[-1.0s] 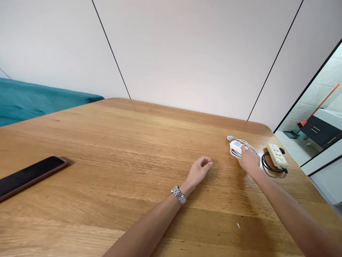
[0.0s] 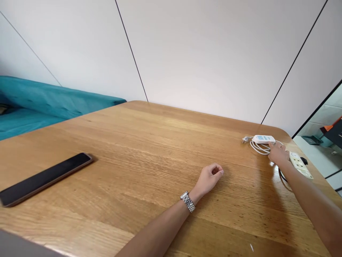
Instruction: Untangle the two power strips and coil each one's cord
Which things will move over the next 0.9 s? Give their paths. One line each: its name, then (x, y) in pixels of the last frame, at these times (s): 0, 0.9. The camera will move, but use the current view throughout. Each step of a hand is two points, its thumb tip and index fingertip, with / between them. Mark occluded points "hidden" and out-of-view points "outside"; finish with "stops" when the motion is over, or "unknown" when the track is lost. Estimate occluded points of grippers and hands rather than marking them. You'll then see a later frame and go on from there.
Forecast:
right hand: (271, 151)/(269, 142) (263, 148)/(264, 146)

